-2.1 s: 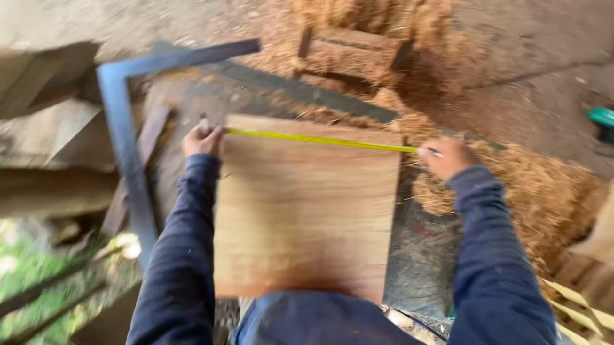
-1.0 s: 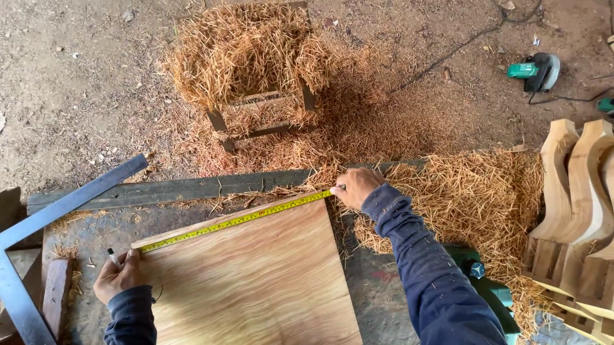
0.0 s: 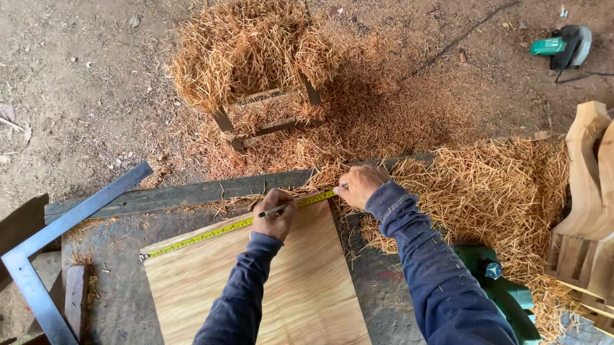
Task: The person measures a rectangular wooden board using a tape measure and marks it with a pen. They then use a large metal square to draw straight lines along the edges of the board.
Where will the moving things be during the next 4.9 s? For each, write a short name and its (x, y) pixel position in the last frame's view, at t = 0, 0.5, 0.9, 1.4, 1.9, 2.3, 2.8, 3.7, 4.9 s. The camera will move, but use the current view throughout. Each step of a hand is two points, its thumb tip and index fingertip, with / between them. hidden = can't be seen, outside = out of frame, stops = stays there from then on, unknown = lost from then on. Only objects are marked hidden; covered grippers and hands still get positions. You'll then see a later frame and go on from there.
yellow tape measure: (244, 224) (244, 223) (246, 224) (244, 224) (263, 212) (263, 197) (317, 303) outside outside
pen: (273, 211) (277, 209) (279, 208) (277, 209) (283, 270) (270, 339) outside outside outside
left hand: (294, 204)/(291, 203) (294, 204)/(294, 202) (295, 205)/(295, 203) (293, 204)/(293, 203) (290, 255)/(290, 246) (279, 338)/(277, 322) outside outside outside
right hand: (337, 190)/(346, 190) (338, 191)/(346, 191) (340, 191)/(347, 192) (337, 191)/(344, 191) (339, 183)/(349, 179) (346, 179)/(355, 174) (391, 299)/(394, 288) (398, 331)/(411, 317) (404, 328)/(415, 318)

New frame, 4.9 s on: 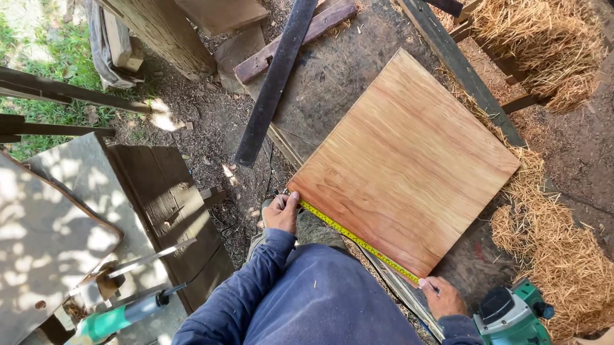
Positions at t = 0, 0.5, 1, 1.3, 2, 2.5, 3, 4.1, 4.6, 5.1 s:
yellow tape measure: (357, 241) (357, 239) (358, 238) (358, 238) (365, 238) (359, 230) (360, 231) (365, 235) (409, 215) (400, 189)
pen: (281, 201) (282, 202) (281, 201) (282, 200) (367, 233) (411, 257) (413, 260) (336, 188) (290, 164) (335, 125)
rectangular wooden board: (407, 166) (407, 166) (407, 166) (407, 166) (407, 166) (407, 166) (407, 166) (407, 166) (411, 146) (416, 181)
left hand: (295, 195)/(297, 203) (293, 196)/(296, 203) (295, 195)/(296, 203) (295, 194)/(298, 201) (374, 237)/(376, 235) (415, 263)/(418, 263) (416, 265)/(419, 264) (358, 174)/(357, 166) (307, 162)/(300, 156) (306, 166)/(299, 170)
right hand: (421, 280)/(425, 284) (422, 279)/(426, 283) (422, 278)/(426, 280) (421, 278)/(424, 282) (427, 272)/(428, 275) (428, 273)/(426, 276) (428, 272)/(427, 277) (424, 273)/(423, 279) (393, 297)/(389, 293) (378, 278)/(367, 279)

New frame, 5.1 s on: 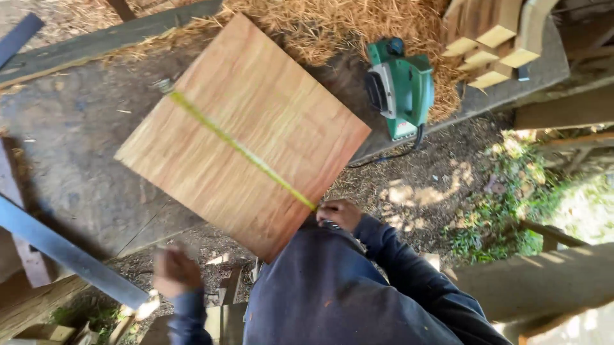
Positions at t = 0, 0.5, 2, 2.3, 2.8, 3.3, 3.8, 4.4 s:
yellow tape measure: (248, 155) (284, 116) (260, 108) (285, 117) (287, 113) (331, 90) (328, 96) (325, 105)
pen: (148, 201) (124, 142) hidden (106, 259) (129, 279) (173, 261) (190, 269) (197, 269)
rectangular wooden board: (245, 137) (255, 138) (232, 132) stops
large L-shaped metal square: (43, 240) (43, 240) (43, 240) outside outside (72, 23) (94, 64) (139, 94)
left hand: (174, 246)/(178, 252) (155, 141)/(127, 131) (111, 231)/(75, 247) (121, 234)/(88, 256) (144, 252)/(123, 271) (200, 244)/(172, 251) (213, 251)/(187, 260) (191, 255)/(191, 257)
right hand: (322, 210)/(321, 219) (324, 199)/(320, 207) (298, 115)/(306, 115) (281, 126)/(293, 118) (283, 124)/(289, 104) (321, 98)/(335, 84) (308, 88)/(323, 68) (272, 70)/(286, 47)

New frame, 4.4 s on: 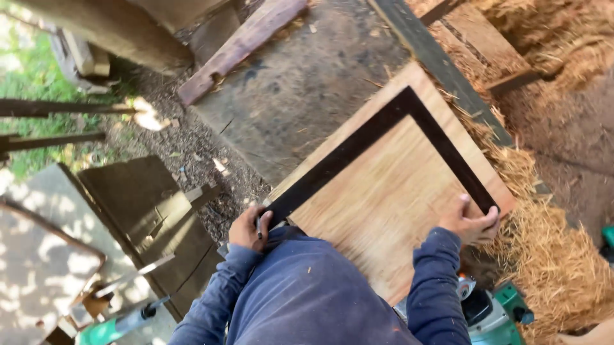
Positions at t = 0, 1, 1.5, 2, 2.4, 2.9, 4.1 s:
pen: (258, 223) (203, 228) (328, 221) (300, 197) (294, 198) (269, 232) (269, 237)
large L-shaped metal square: (403, 103) (489, 158) (532, 97) (427, 109) (415, 97) (405, 115) (409, 118)
left hand: (269, 212)/(264, 208) (227, 209)/(223, 197) (358, 236)/(344, 198) (329, 205)/(312, 187) (322, 203)/(305, 185) (294, 232)/(276, 213) (290, 235)/(276, 219)
right hand: (464, 195)/(496, 206) (387, 151)/(397, 154) outside (501, 163)/(484, 146) (454, 175)/(452, 172) (523, 266)/(558, 256) (523, 265)/(547, 243)

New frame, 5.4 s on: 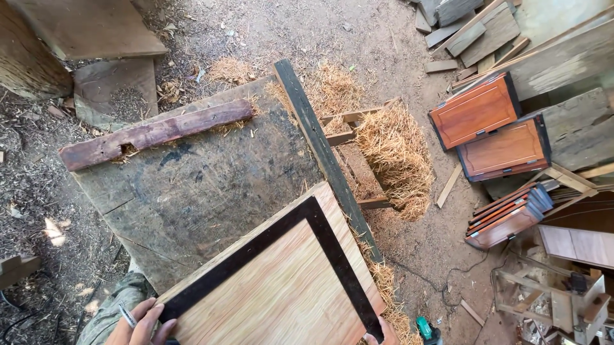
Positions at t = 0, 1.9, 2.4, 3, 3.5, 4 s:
pen: (129, 318) hidden hidden (98, 320) (134, 302) (141, 306)
large L-shaped metal square: (310, 208) (305, 201) (309, 197) (298, 196) (306, 187) (305, 185)
right hand: (367, 332)/(381, 314) (316, 230)/(335, 225) (320, 225)/(338, 221) (311, 218)/(329, 214) stops

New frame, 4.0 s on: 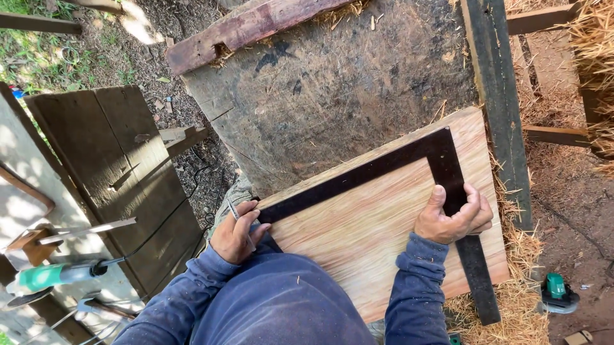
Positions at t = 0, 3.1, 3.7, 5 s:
pen: (241, 222) hidden (222, 207) hidden
large L-shaped metal square: (438, 144) (408, 168) (425, 147) (440, 146)
left hand: (267, 229)/(256, 212) (224, 230)/(221, 223) (254, 221)/(244, 204) unknown
right hand: (435, 187)/(464, 188) (426, 205)/(449, 205) (422, 187)/(448, 188) (408, 189)/(448, 184)

